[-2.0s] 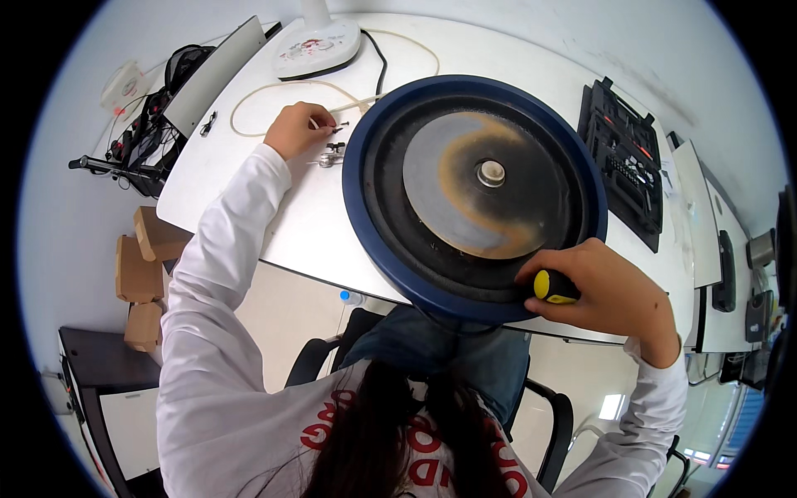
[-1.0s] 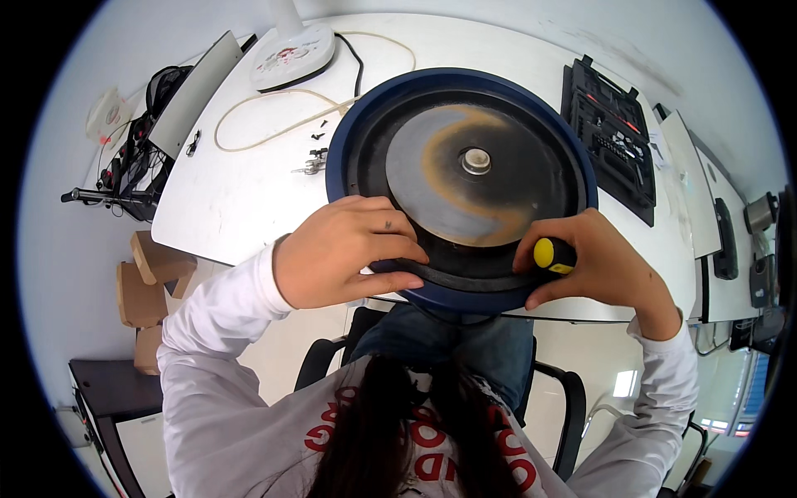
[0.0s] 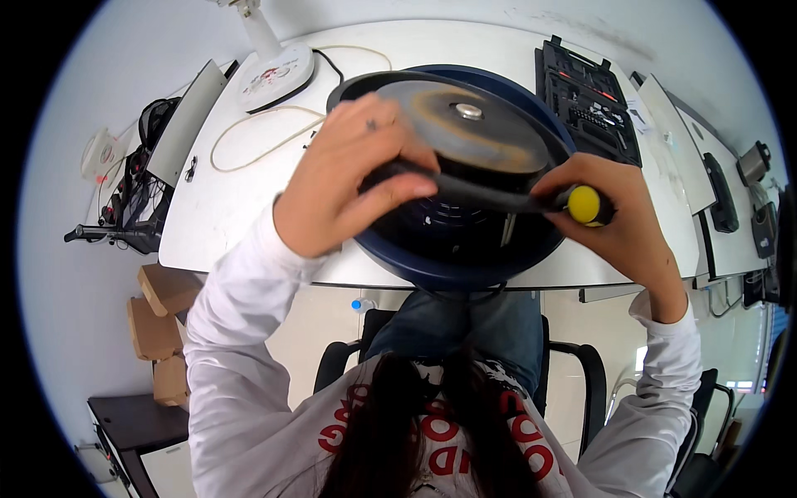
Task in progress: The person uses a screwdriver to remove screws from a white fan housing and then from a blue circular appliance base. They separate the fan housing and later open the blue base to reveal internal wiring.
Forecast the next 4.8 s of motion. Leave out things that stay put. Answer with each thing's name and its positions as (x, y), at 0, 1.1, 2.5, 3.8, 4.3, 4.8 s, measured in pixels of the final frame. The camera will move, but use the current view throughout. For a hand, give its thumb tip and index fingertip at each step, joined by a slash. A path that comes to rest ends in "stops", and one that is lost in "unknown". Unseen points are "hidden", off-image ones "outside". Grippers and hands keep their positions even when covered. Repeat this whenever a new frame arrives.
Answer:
black and yellow screwdriver: (583, 204) (628, 207) (642, 247) (622, 241) (621, 224) (617, 216)
round black heating plate with wires: (455, 137) (539, 116) (559, 67) (541, 83) (520, 81) (512, 80)
left hand: (426, 195)/(414, 164) (561, 72)/(529, 79) (692, 167)/(672, 139) (425, 10)/(446, 39) (383, 6)/(417, 38) (371, 10)/(394, 40)
right hand: (552, 217)/(546, 190) (591, 184)/(607, 163) (609, 241)/(641, 208) (611, 199)/(626, 171) (609, 170)/(614, 153) (601, 162)/(602, 143)

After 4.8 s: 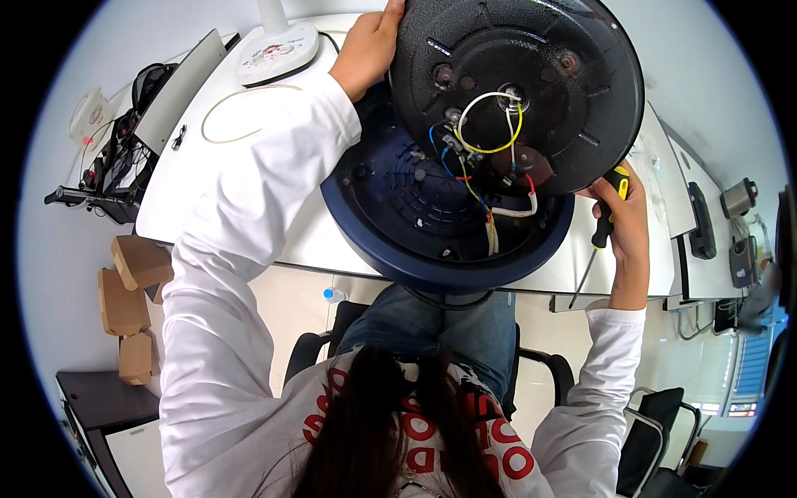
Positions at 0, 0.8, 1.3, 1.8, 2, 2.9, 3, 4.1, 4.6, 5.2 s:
black and yellow screwdriver: (603, 229) (605, 200) (602, 194) (603, 198) (602, 201) (597, 212) (601, 218) (583, 226) (581, 223) (563, 214)
round black heating plate with wires: (517, 87) (488, 86) (485, 87) (488, 86) (487, 89) (454, 127) (440, 130) (432, 120) (424, 121) (421, 114)
left hand: outside/(407, 32) (392, 18)/(402, 33) (379, 16)/(399, 23) outside/(400, 9) outside (356, 57)/(375, 64) (352, 57)/(373, 67) (388, 203)/(400, 177) (395, 205)/(416, 180) (415, 199)/(413, 182)
right hand: (593, 176)/(596, 159) (583, 143)/(586, 133) (583, 133)/(584, 129) (580, 143)/(582, 135) (577, 148)/(578, 140) (568, 160)/(567, 146) (580, 155)/(576, 143) (719, 247)/(691, 264) (722, 277)/(702, 272) (742, 415)/(776, 241)

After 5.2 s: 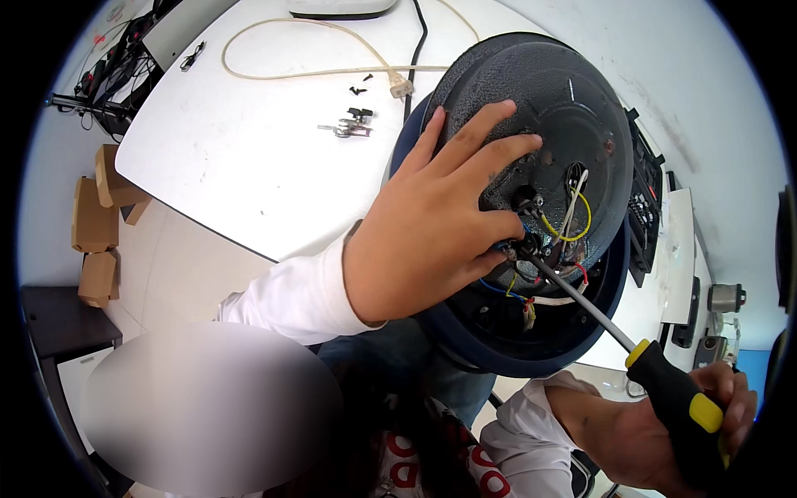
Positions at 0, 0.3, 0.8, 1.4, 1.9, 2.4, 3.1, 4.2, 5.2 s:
black and yellow screwdriver: (635, 351) (642, 338) (642, 348) (649, 328) (645, 333) (642, 342) (637, 330) (625, 380) (605, 377)
round black heating plate with wires: (536, 159) (536, 159) (537, 160) (535, 159) (537, 161) (537, 162) (537, 164) (551, 173) (546, 171)
left hand: (489, 255)/(498, 239) (488, 257)/(495, 240) (476, 256)/(501, 237) (470, 259)/(501, 236) (470, 257)/(500, 236) unknown

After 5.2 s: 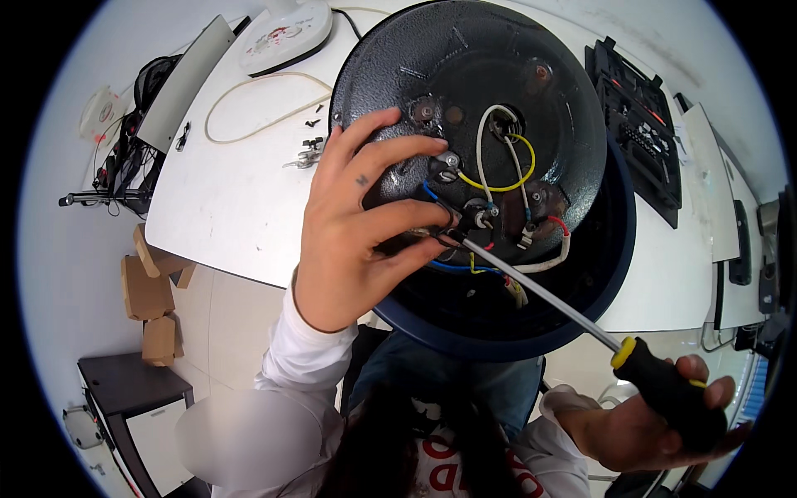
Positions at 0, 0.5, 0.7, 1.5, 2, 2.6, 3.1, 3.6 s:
black and yellow screwdriver: (616, 347) (631, 316) (631, 315) (618, 348) (621, 329) (626, 313) (639, 280) (639, 304)
left hand: (429, 247)/(436, 221) (426, 246)/(432, 226) (429, 243)/(438, 225) (422, 251)/(436, 232) (420, 254)/(432, 232) stops
right hand: (665, 447)/(742, 413) (698, 393)/(735, 341) (702, 372)/(737, 338) (659, 452)/(712, 429) (671, 399)/(732, 374) (666, 395)/(737, 347) (705, 319)/(750, 252) (675, 362)/(738, 310)

